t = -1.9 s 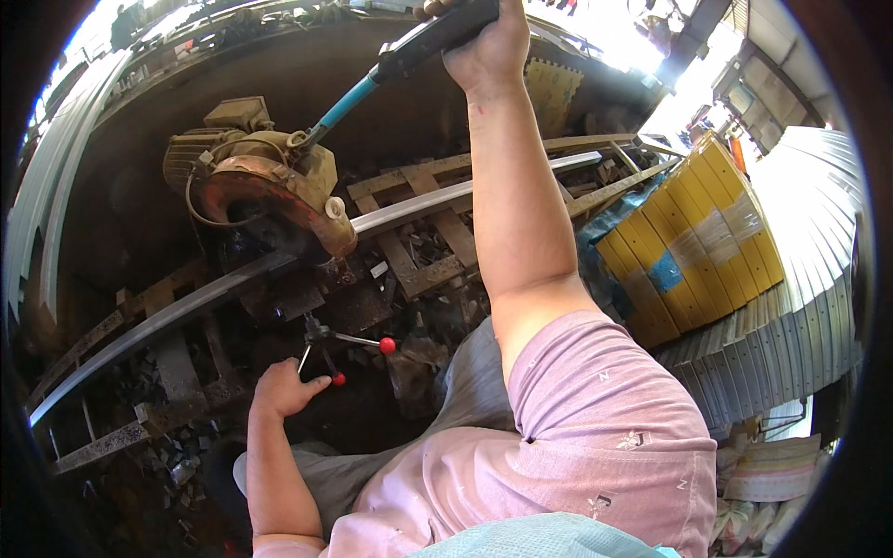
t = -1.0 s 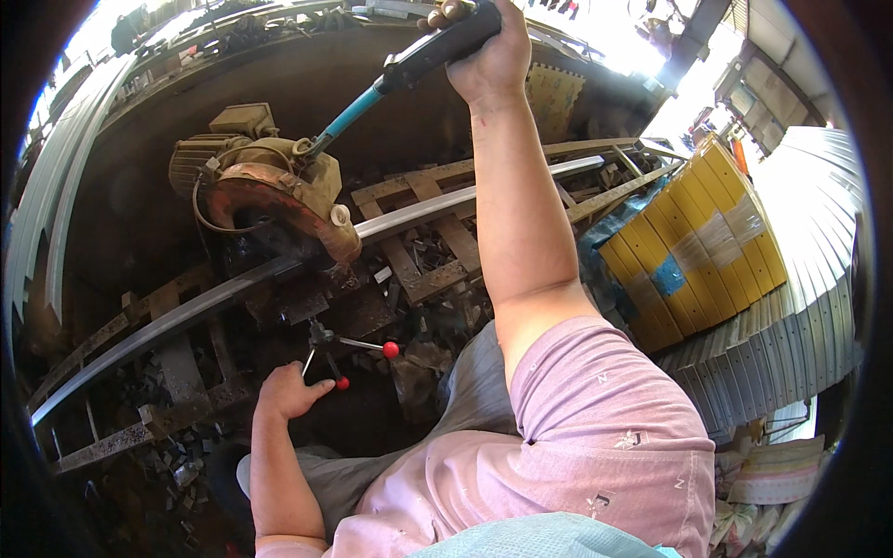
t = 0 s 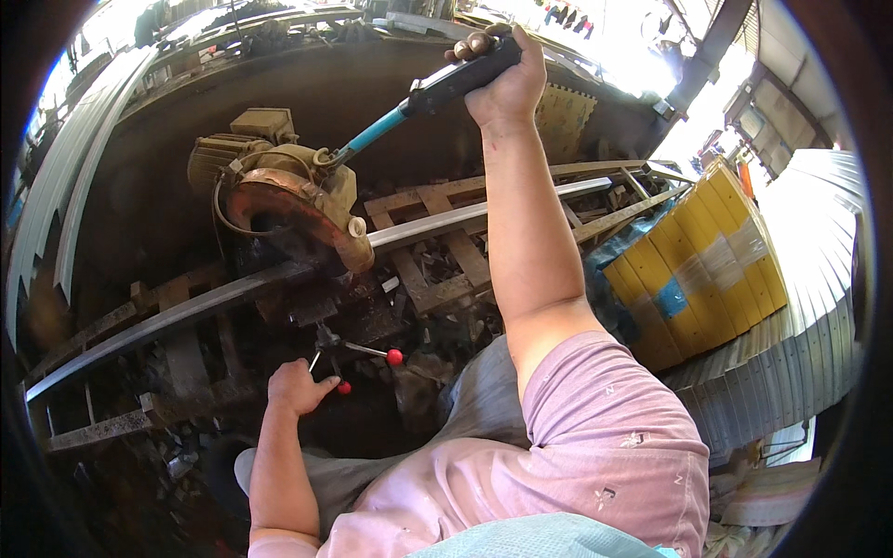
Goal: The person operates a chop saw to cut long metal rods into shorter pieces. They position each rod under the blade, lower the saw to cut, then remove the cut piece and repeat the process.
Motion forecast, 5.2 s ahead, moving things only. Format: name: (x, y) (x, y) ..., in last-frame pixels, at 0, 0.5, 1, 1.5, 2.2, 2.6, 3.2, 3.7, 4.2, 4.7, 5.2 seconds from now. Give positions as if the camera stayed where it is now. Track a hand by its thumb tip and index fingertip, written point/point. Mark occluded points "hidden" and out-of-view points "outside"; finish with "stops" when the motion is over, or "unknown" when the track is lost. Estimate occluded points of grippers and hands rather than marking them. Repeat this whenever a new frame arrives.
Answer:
chop saw head with teal lever: (300, 193) (289, 190) (259, 155) (261, 144) (245, 156) stops
silver square metal tube: (160, 324) (160, 324) (160, 324) (160, 324) (160, 324) (160, 324) (160, 324) (160, 324) (157, 323) (154, 329) (139, 396)
left hand: (336, 382)/(306, 377) (342, 377)/(310, 378) (349, 379)/(322, 381) (357, 382)/(332, 384) (335, 376)/(315, 378) (375, 375)/(339, 365) (397, 367)/(394, 357) (229, 320)/(239, 316) (185, 310)/(192, 313) (172, 321)/(179, 325) (171, 355)/(180, 350)
right hand: (523, 31)/(494, 33) (498, 0)/(467, 0) outside outside (363, 358)/(378, 350) (328, 344)/(333, 329) (321, 385)/(309, 355) (351, 302)/(355, 310) (346, 310)/(350, 315) (355, 286)/(355, 288) (334, 338)/(326, 277)

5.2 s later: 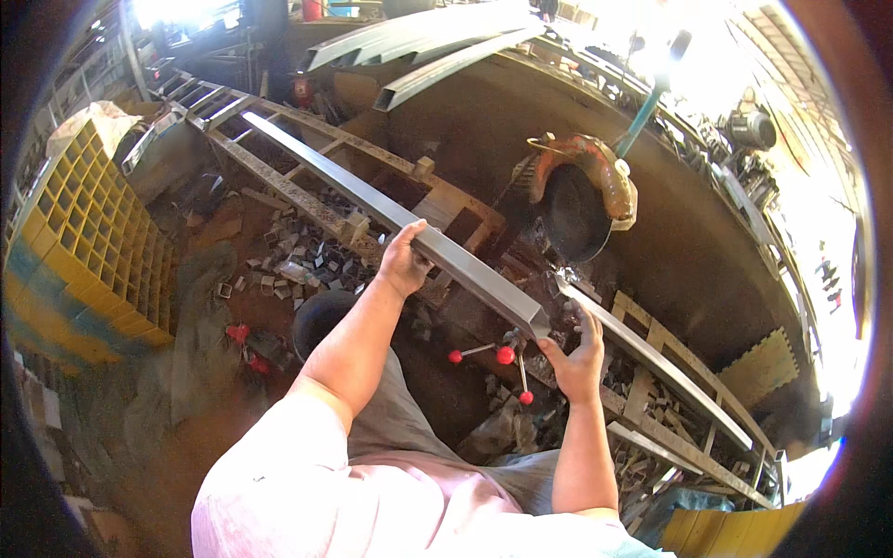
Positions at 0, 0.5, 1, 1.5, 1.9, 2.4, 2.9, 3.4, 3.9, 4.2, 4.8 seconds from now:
silver square metal tube: (384, 209) (375, 209) (376, 229) (432, 224) (527, 233) (582, 266) (589, 275) (544, 224) (462, 103) (448, 79) (435, 70)
left hand: (418, 221)/(426, 226) (417, 220)/(433, 227) (362, 202)/(396, 208) (428, 253)/(463, 221) (560, 423)/(598, 331) (587, 421)/(623, 372) (580, 231)/(602, 243) (568, 352)/(569, 332) (436, 174)/(433, 176) (387, 136)/(382, 137) (365, 105)/(352, 91)
right hand: (539, 339)/(575, 303) (547, 352)/(573, 331) (596, 412)/(620, 393) (648, 459)/(670, 444) outside/(641, 552) outside outside (526, 410)/(566, 413) (467, 365)/(513, 335) (505, 401)/(528, 387) (521, 409)/(536, 404)

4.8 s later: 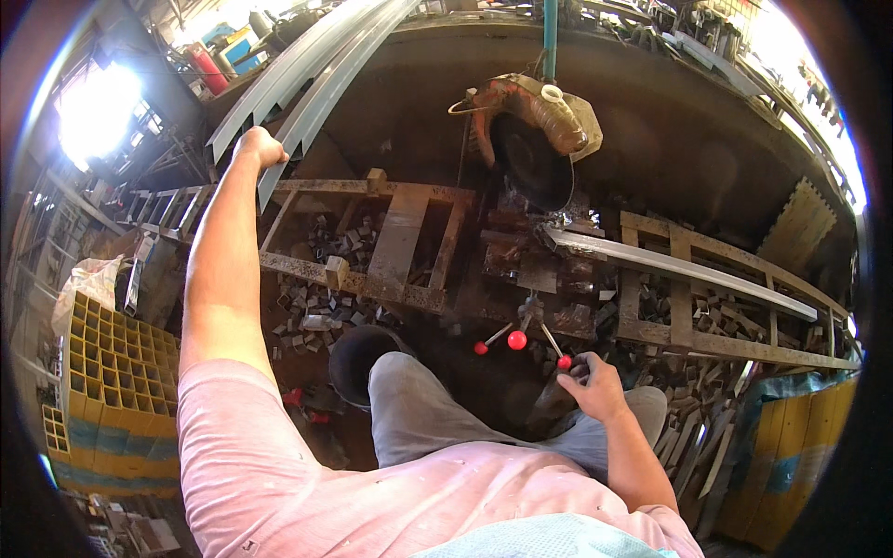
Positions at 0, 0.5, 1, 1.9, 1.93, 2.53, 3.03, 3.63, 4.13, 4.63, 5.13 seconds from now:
silver square metal tube: (324, 95) (322, 70) (361, 49) stops
silver square metal tube offcut: (691, 269) (691, 269) (684, 269) (697, 294) (696, 292) (667, 311) (651, 452) (643, 490) (671, 466) (633, 510) (650, 482)
left hand: (287, 158)/(271, 152) (302, 115)/(293, 111) (369, 220)/(362, 199) (550, 332)/(574, 297) (563, 325)/(594, 286) (398, 305)/(407, 277) (513, 237)/(560, 224) (697, 379)/(706, 386) (693, 415)/(724, 417) (530, 373)/(552, 348) (519, 315)/(519, 303)
right hand: (560, 379)/(576, 366) (572, 372)/(585, 359) (672, 270)/(663, 272) (665, 274)/(647, 281) (657, 273)/(639, 282) (707, 296)/(683, 286) (692, 485)/(672, 465) (627, 548)/(599, 541) (662, 479)/(682, 472) (631, 512)/(641, 514) (597, 531)/(598, 532)

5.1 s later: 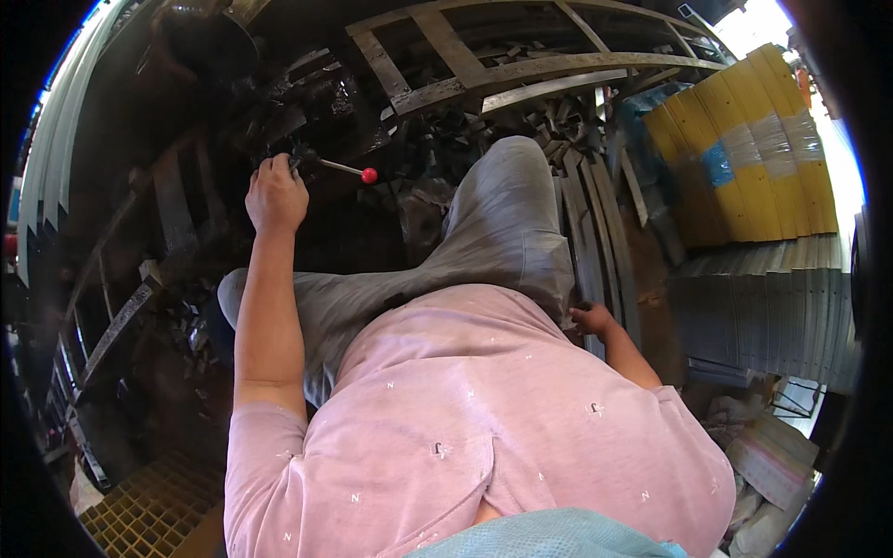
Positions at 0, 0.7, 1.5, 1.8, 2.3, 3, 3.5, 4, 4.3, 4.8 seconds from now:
long silver square metal tube: (711, 12) (711, 12) (703, 16) (702, 14) (701, 20) outside outside (626, 7) (620, 4) (606, 0)
left hand: (292, 171)/(285, 161) (286, 193)/(281, 172) (265, 240)/(249, 233) (270, 215)/(261, 194) (292, 231)/(282, 211) (315, 206)/(297, 182) (423, 101)/(431, 50) (422, 95)/(424, 74) (427, 120)/(427, 98) (436, 104)/(436, 90)
right hand: (566, 310)/(569, 311) (643, 82)/(633, 92) (703, 21)/(682, 22) (699, 20)/(685, 19) (690, 28)/(684, 27) (587, 30)/(579, 28) (437, 79)/(422, 81) (518, 57)/(488, 55) (526, 65)/(505, 61) (518, 67)/(492, 65)

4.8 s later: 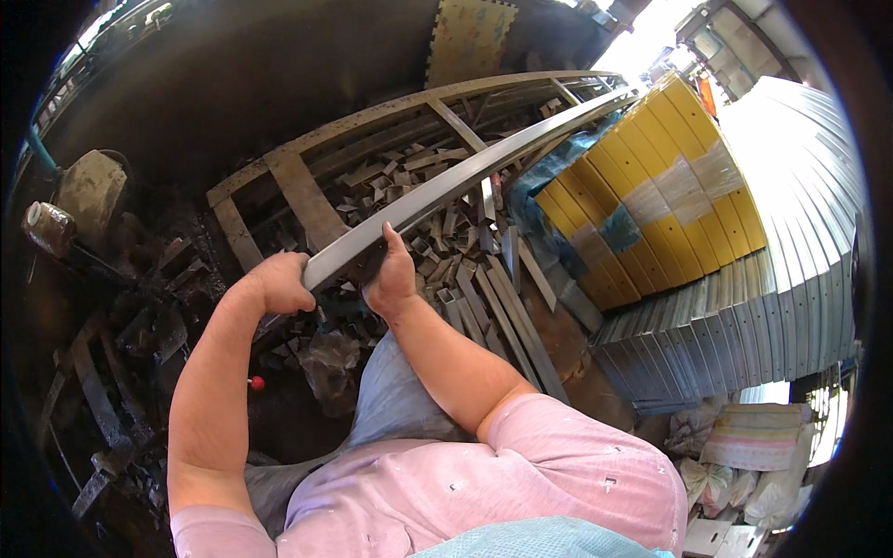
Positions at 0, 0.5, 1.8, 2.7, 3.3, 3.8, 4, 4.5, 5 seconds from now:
vise handle with three red knobs: (255, 382) (255, 382) (255, 382) (236, 363) (233, 362) (228, 363) (231, 364) (226, 351) (231, 344)
long silver square metal tube: (472, 170) (466, 167) (312, 169) (319, 172) (327, 171) (326, 167) (327, 168) (322, 175) (322, 175)
left hand: (305, 301)/(304, 276) (289, 298)/(292, 262) (178, 388)/(171, 390) (219, 416)/(200, 413) (217, 408)/(197, 409) (296, 365)/(286, 358) (296, 367)/(294, 367) (301, 359)/(289, 346) (169, 381)/(175, 374)
right hand: (389, 222)/(361, 225) (375, 215)/(355, 222) (257, 191)/(259, 205) (246, 212)/(266, 186) (254, 211)/(275, 184) (247, 211)/(270, 179) (252, 211)/(275, 181) (234, 255)/(245, 214) (246, 379)/(271, 361)

